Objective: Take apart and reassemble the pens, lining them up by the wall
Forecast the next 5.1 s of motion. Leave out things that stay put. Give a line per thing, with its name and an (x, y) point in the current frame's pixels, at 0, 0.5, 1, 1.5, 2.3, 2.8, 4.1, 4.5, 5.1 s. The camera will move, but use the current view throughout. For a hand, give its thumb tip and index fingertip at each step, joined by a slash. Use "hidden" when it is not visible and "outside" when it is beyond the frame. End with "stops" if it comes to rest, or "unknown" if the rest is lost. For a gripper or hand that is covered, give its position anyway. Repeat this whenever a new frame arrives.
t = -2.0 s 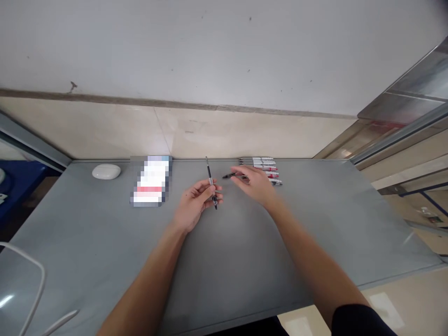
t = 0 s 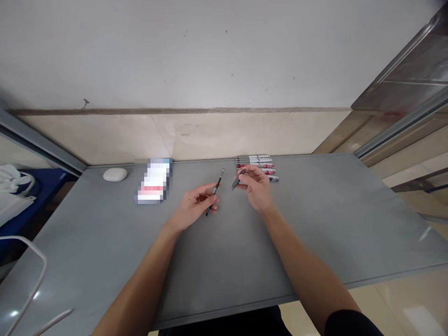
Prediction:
black click pen: (215, 192) (217, 191) (219, 193) (219, 192) (220, 194) (223, 197) (222, 192) stops
gray pen grip section: (237, 181) (244, 168) (242, 168) (235, 174) (230, 182) (233, 186) (232, 183) stops
left hand: (218, 197)/(220, 185) (218, 198)/(223, 186) (221, 200)/(226, 189) (222, 199)/(225, 188) (223, 196)/(226, 195) (226, 199)/(230, 209) (226, 195)/(227, 193) (226, 194)/(229, 203) (226, 194)/(228, 202)
right hand: (240, 176)/(243, 171) (251, 161)/(255, 160) (249, 163)/(252, 160) (239, 171)/(242, 166) (232, 178)/(237, 175) (237, 180)/(241, 176) (236, 174)/(240, 174) stops

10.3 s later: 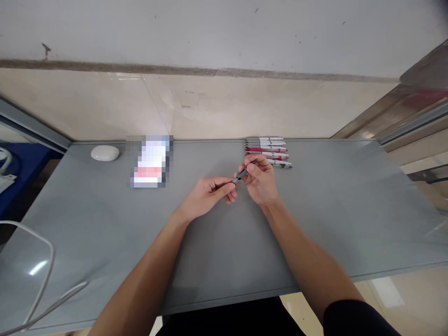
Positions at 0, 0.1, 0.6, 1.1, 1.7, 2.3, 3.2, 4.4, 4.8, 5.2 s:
black click pen: (233, 182) (232, 180) (234, 182) (232, 179) (231, 182) (229, 177) (234, 157) (262, 169) stops
gray pen grip section: (242, 174) (241, 171) (243, 173) (240, 171) (241, 173) (239, 168) (214, 161) (246, 170) stops
left hand: (236, 186)/(238, 194) (236, 184)/(235, 190) (235, 185)/(238, 198) (234, 183)/(234, 192) (235, 186)/(235, 195) (233, 181)/(231, 183) (228, 168)/(226, 164) (225, 183)/(220, 165) (225, 183)/(221, 165) unknown
right hand: (247, 166)/(251, 163) (246, 163)/(250, 161) (247, 165)/(252, 162) (245, 161)/(250, 160) (245, 164)/(248, 164) (246, 159)/(248, 156) (260, 151)/(255, 152) (292, 161)/(283, 170) stops

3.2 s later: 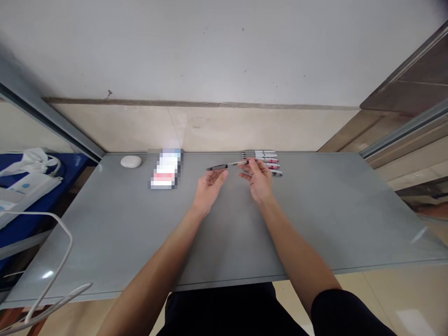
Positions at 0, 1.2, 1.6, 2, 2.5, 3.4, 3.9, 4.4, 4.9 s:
black click pen: (232, 164) (256, 175) stops
gray pen grip section: (217, 167) (243, 176) stops
left hand: (227, 172)/(226, 170) (226, 186)/(222, 172) (226, 187)/(222, 172) unknown
right hand: (252, 160)/(249, 161) (279, 169)/(273, 176) stops

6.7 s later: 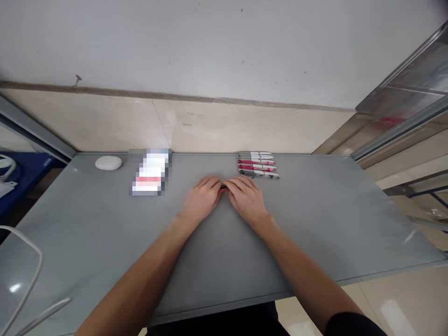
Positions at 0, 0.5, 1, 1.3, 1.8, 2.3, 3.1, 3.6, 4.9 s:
black click pen: (225, 187) (252, 179) (256, 175) (256, 175) (259, 176) (262, 178) stops
gray pen grip section: (222, 187) (242, 179) (248, 175) (247, 175) (248, 175) (250, 176) (250, 176) (250, 176) (254, 175)
left hand: (223, 188)/(224, 185) (221, 189)/(219, 174) unknown
right hand: (233, 188)/(222, 184) (255, 180)/(248, 177) (260, 177)/(253, 176) (258, 176)/(252, 176) (246, 182)/(240, 177) (224, 194)/(223, 183) (225, 194)/(223, 182) (223, 196)/(222, 182) (257, 162)/(252, 156)

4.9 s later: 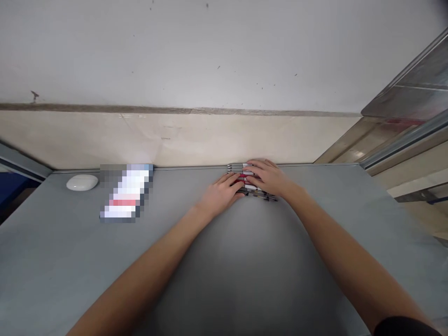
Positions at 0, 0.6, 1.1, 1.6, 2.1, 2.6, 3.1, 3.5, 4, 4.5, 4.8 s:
black click pen: (258, 195) (240, 203) (216, 207) hidden hidden hidden hidden hidden hidden hidden hidden
gray pen grip section: (245, 192) (233, 193) hidden hidden hidden hidden hidden hidden hidden hidden hidden
bunch of white and red pens: (248, 179) (244, 188) (231, 191) (233, 191) (218, 187) (211, 181) (209, 179) (208, 180) (205, 177) (203, 178) (201, 178)
left hand: (243, 194)/(244, 185) (228, 185)/(234, 186) (228, 184)/(225, 185) (254, 203)/(231, 175) (220, 198)/(226, 176) (200, 191)/(215, 172) (210, 189)/(212, 169) (206, 189)/(211, 173) (198, 187)/(206, 174) (201, 189)/(208, 175) (193, 192)/(197, 176)
right hand: (249, 177)/(244, 169) (246, 178)/(244, 174) (240, 185)/(241, 186) (249, 187)/(241, 183) (235, 188)/(231, 184) (236, 186)/(232, 179) (224, 186)/(222, 182) (231, 183)/(226, 172) (228, 178)/(223, 173) (223, 180)/(219, 178) (231, 175)/(224, 171)

